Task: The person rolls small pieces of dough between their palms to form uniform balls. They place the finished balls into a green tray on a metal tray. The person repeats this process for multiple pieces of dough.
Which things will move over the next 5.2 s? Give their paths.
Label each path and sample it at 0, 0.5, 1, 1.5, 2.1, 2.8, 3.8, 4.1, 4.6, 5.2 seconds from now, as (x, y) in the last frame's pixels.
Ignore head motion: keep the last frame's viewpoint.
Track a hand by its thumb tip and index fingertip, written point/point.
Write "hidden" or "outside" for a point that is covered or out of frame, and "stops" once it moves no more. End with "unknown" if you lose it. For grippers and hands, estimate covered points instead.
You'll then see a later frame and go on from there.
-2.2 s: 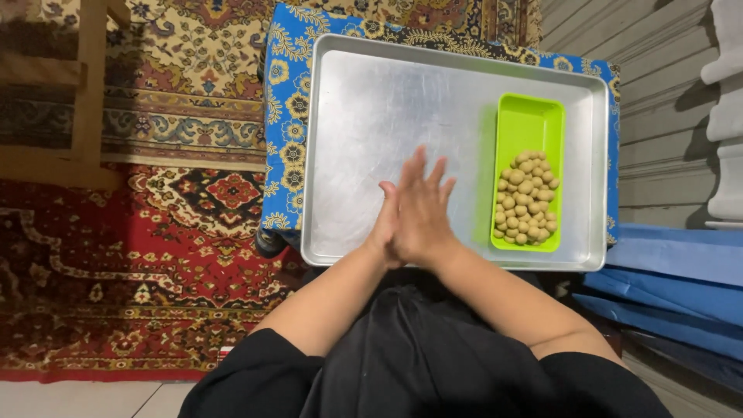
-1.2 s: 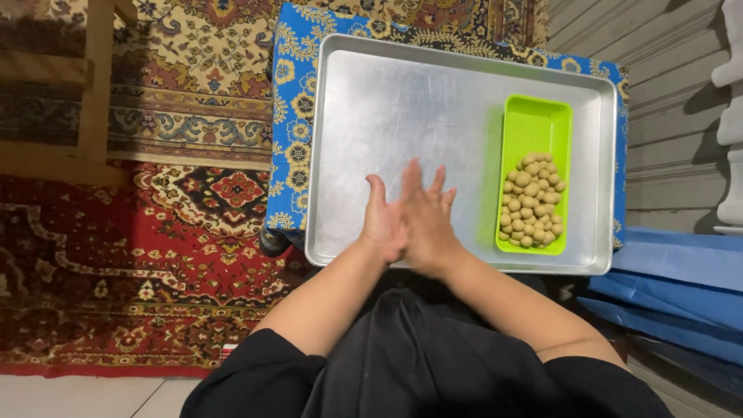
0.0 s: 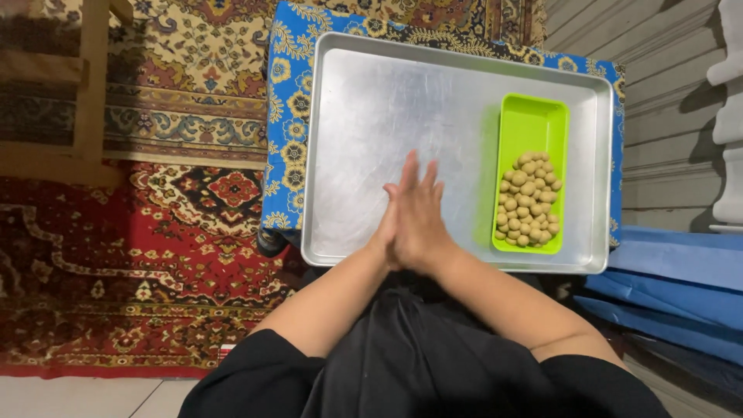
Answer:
left hand: (381, 175)/(418, 156) (375, 173)/(424, 169) (367, 169)/(428, 166) (358, 176)/(428, 174) (377, 182)/(429, 172) (370, 175)/(429, 165) (377, 173)/(434, 172) (358, 177)/(421, 177) (389, 172)/(434, 167) (378, 182)/(430, 173)
right hand: (387, 237)/(414, 171) (388, 234)/(413, 172) (384, 240)/(405, 178) (408, 204)/(439, 144) (392, 221)/(419, 156) (402, 223)/(416, 170) (393, 207)/(420, 155) (417, 218)/(426, 154) (406, 195)/(427, 152) (380, 233)/(402, 176)

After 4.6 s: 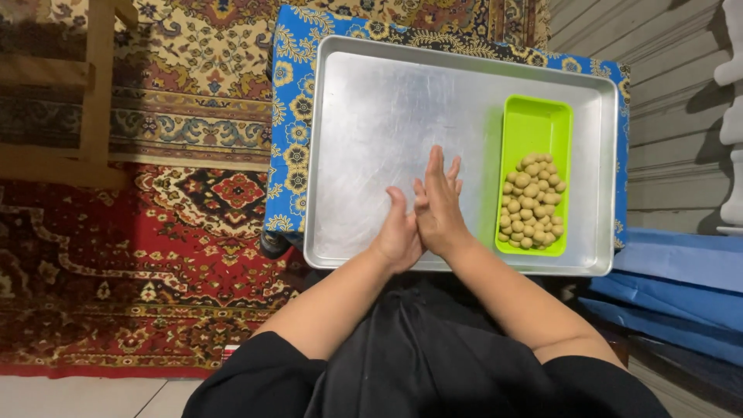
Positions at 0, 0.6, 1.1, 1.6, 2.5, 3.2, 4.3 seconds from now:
left hand: (391, 173)/(437, 167) (380, 183)/(432, 174) (374, 230)/(401, 179) (360, 176)/(429, 170) (365, 179)/(422, 160) (373, 175)/(424, 165) (370, 181)/(412, 163)
right hand: (408, 196)/(429, 153) (382, 234)/(404, 177) (384, 229)/(411, 173) (412, 227)/(428, 157) (394, 211)/(411, 165) (372, 243)/(402, 177) (391, 212)/(431, 157)

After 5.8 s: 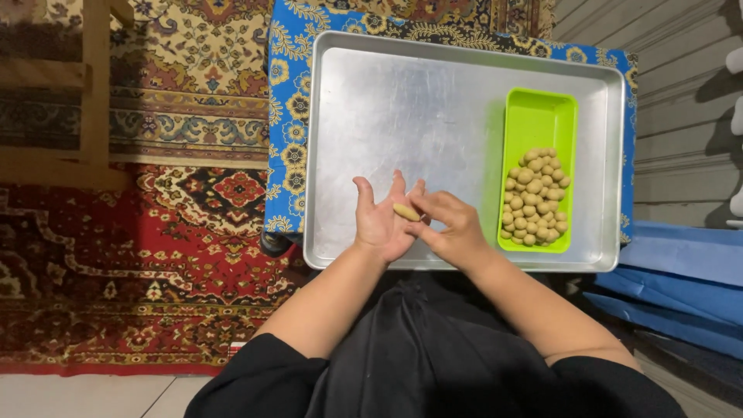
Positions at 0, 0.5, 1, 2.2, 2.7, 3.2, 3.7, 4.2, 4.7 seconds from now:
small tan dough piece: (406, 211) (409, 160) (412, 117) (401, 64) stops
left hand: (348, 184)/(398, 169) (405, 180)/(405, 167) (383, 175)/(375, 175) (388, 184)/(394, 185) (395, 185)/(397, 186) (388, 184)/(394, 183) (387, 178)/(404, 178) (392, 183)/(417, 185) (344, 183)/(403, 179)
right hand: (404, 228)/(410, 200) (411, 214)/(408, 207) (415, 123)/(419, 117) (401, 74)/(409, 63) (411, 135)/(418, 121) (514, 161)/(518, 158) (524, 164)/(525, 156) (419, 208)/(421, 196) (377, 263)/(370, 198)

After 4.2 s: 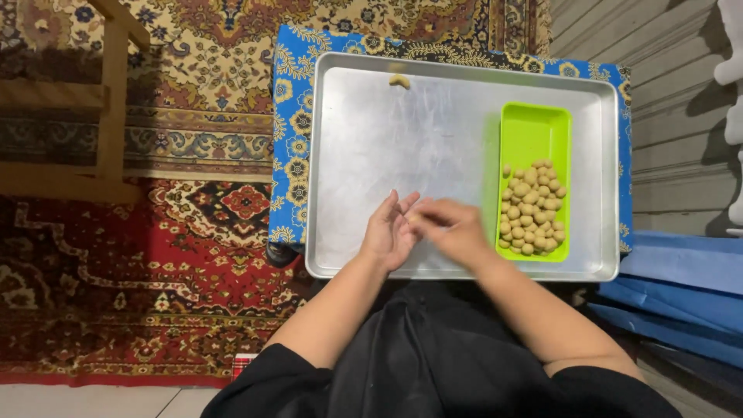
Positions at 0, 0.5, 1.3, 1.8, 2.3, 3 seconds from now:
left hand: (392, 192)/(418, 193) (346, 192)/(402, 187) (357, 188)/(418, 178) (385, 198)/(421, 181) (371, 201)/(407, 169) (364, 193)/(414, 176)
right hand: (419, 216)/(421, 204) (377, 270)/(370, 206) (384, 233)/(407, 182) (383, 216)/(415, 165) (383, 246)/(404, 184) (394, 204)/(436, 154)

